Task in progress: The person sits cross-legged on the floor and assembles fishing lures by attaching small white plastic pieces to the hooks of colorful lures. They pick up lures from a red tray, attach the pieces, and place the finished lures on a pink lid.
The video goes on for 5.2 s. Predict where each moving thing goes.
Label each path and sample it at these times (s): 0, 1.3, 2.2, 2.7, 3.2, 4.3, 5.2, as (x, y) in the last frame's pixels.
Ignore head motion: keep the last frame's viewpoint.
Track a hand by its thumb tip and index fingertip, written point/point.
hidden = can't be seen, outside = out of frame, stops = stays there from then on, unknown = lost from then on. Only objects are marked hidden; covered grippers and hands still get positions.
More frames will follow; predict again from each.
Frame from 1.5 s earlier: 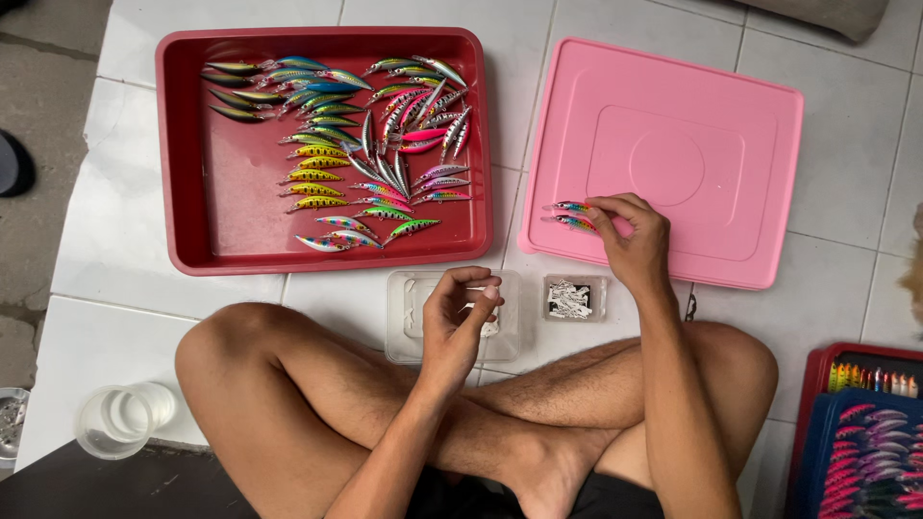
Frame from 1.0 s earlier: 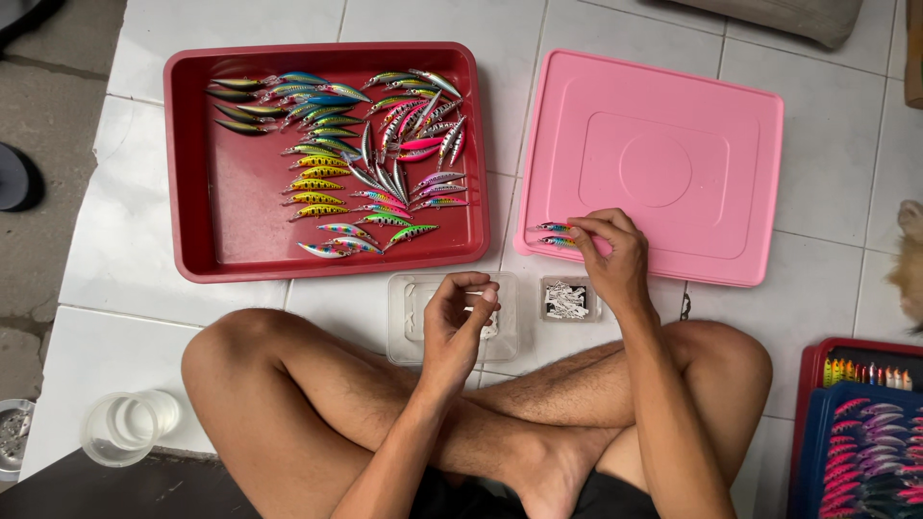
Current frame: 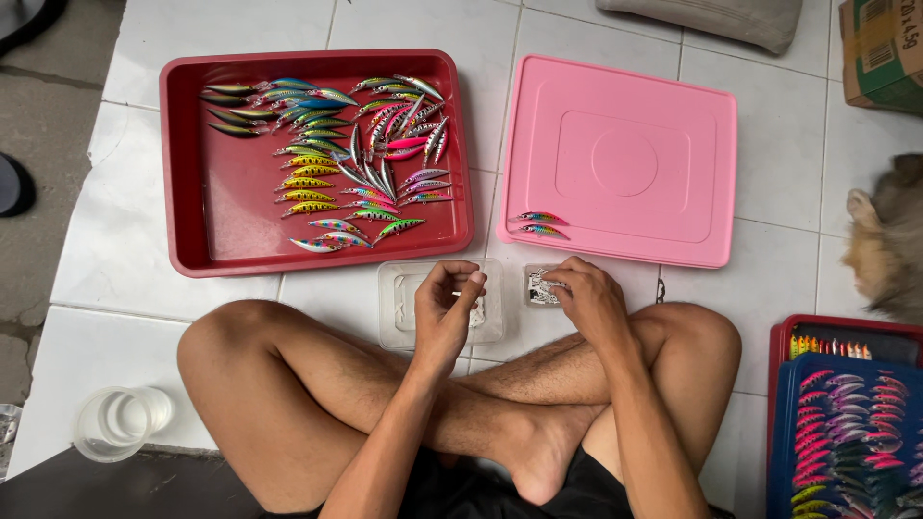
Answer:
left hand: (480, 274)/(476, 268) (517, 296)/(522, 293) (510, 290)/(506, 294) (504, 291)/(507, 295) (467, 290)/(463, 294) (460, 316)/(458, 270) (412, 212)/(407, 200)
right hand: (554, 291)/(545, 281) (524, 288)/(527, 284) (516, 287)/(505, 287) (514, 293)/(507, 288) (516, 293)/(515, 286) (521, 290)/(519, 281) (522, 284)/(521, 276)

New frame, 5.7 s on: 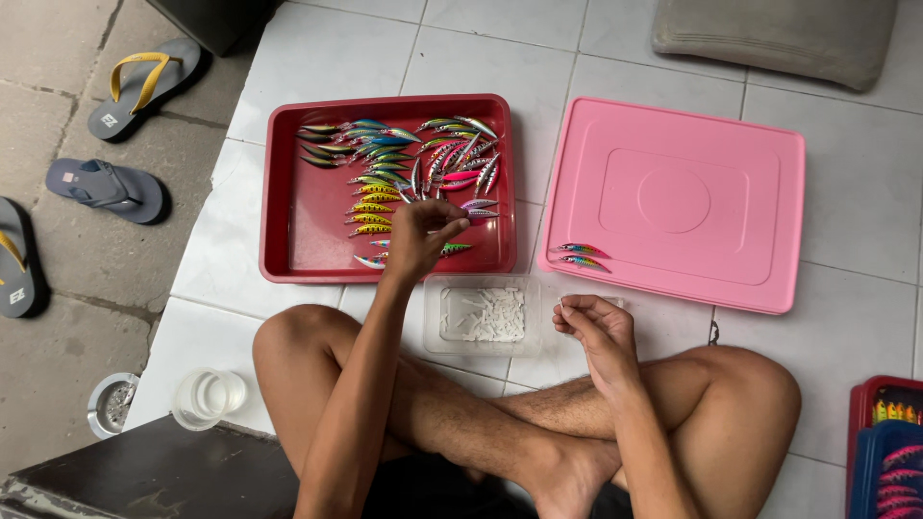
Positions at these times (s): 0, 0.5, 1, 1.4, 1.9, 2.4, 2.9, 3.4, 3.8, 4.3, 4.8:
rainbow lure with pink back: (513, 277) (547, 338) (559, 333) (546, 317) (547, 311) stops
left hand: (470, 225)/(464, 216) (524, 303)/(510, 295) (543, 313)/(544, 300) (530, 302)/(535, 290) (535, 303)/(538, 289) (534, 305)/(536, 290) (535, 304)/(536, 291) (540, 305)/(539, 290) (548, 306)/(539, 290) stops
right hand: (563, 310)/(562, 303) (576, 309)/(578, 302) (580, 306)/(584, 301) (558, 312)/(547, 310) (560, 308)/(555, 299) (558, 309)/(554, 296) (557, 309)/(552, 297) (558, 309)/(554, 297) (561, 310)/(553, 297) (557, 316)/(556, 307) (555, 317)/(557, 313)

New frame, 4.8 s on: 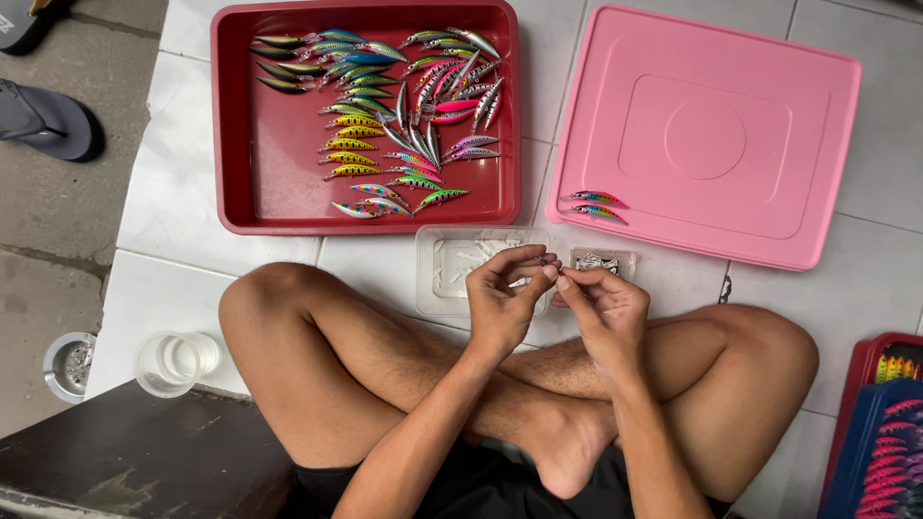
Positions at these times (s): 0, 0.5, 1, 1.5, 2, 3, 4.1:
rainbow lure with pink back: (557, 268) (567, 277) (603, 172) (596, 182) stops
left hand: (555, 270)/(543, 248) (552, 262)/(534, 242) (557, 258)/(548, 241) (562, 264)/(558, 259) (538, 253)/(539, 251) (561, 264)/(557, 264) (565, 281)/(568, 283)
right hand: (562, 278)/(563, 273) (556, 276)/(562, 269) (612, 178)/(616, 169) (612, 185)/(607, 179) (638, 258)/(635, 249) (600, 280)/(593, 274) (575, 273)/(583, 261)

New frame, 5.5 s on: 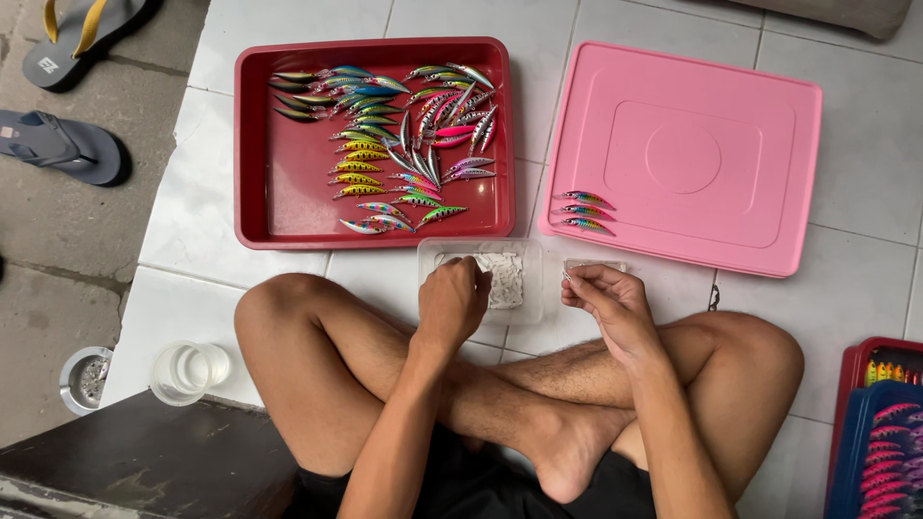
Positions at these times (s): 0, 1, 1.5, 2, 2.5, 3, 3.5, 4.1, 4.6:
rainbow lure with pink back: (418, 192) (418, 192) (418, 192) (460, 201) (546, 283) stops
left hand: (480, 277)/(475, 285) (393, 177)/(392, 173) (395, 190)/(395, 188) (436, 187)/(428, 170) (523, 264)/(525, 253) (527, 267)/(527, 257) (524, 264)/(528, 254) (529, 267)/(528, 256) (541, 275)/(523, 262)
right hand: (570, 280)/(569, 273) (572, 277)/(570, 270) (570, 277)/(567, 270) (579, 275)/(577, 266) (557, 287)/(561, 281) (549, 277)/(550, 276) stops

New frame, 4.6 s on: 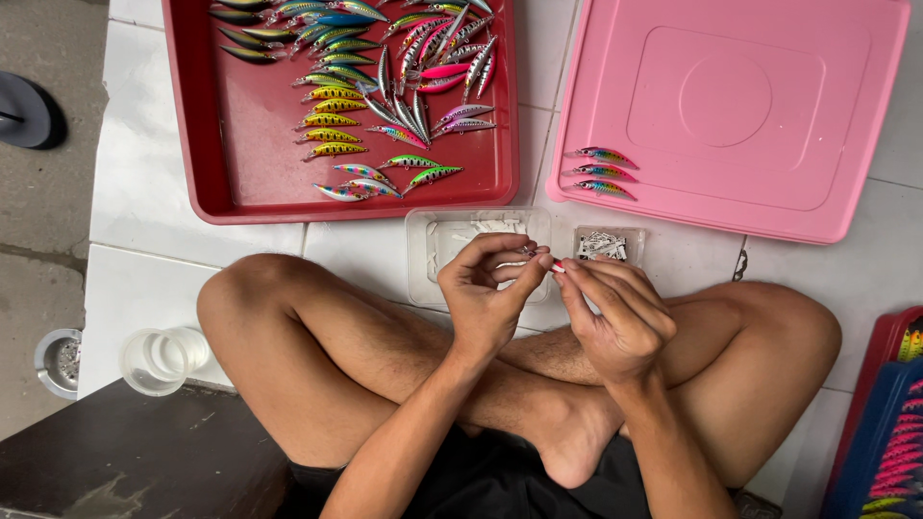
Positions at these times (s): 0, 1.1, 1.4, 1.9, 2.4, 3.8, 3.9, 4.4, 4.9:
rainbow lure with pink back: (557, 267) (560, 276) (554, 269) (554, 266) (550, 266) (606, 174) stops
left hand: (549, 257)/(528, 241) (553, 263)/(533, 246) (555, 264)/(533, 247) (555, 260)/(537, 244) (532, 244)/(518, 235) (346, 139)/(352, 149) (341, 143)/(333, 154) (377, 148)/(362, 142) (364, 143)/(349, 138)
right hand: (561, 266)/(563, 266) (573, 268)/(563, 264) (563, 271)/(561, 264) (560, 272)/(559, 261) (545, 279)/(549, 250) (656, 150)/(651, 136) (654, 198)/(647, 186) (625, 257)/(614, 244) (625, 267)/(623, 255)

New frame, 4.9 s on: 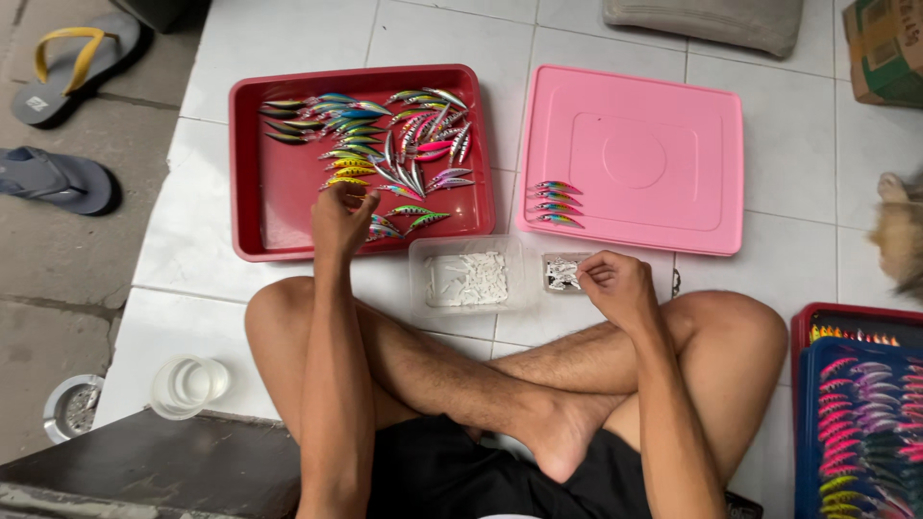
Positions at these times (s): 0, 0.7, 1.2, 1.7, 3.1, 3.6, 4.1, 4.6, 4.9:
small white plastic piece: (578, 270) (539, 264) (531, 263) stops
left hand: (377, 194)/(365, 193) (532, 273)/(538, 269) (529, 271)/(534, 268) (530, 271)/(531, 268) (468, 293)/(474, 285) (467, 293)/(473, 282) (366, 211)/(365, 203) (382, 198)/(383, 190) (380, 199)/(379, 196)
right hand: (582, 277)/(579, 268) (542, 263)/(541, 261) (537, 265)/(532, 261) (536, 269)/(526, 266) stops

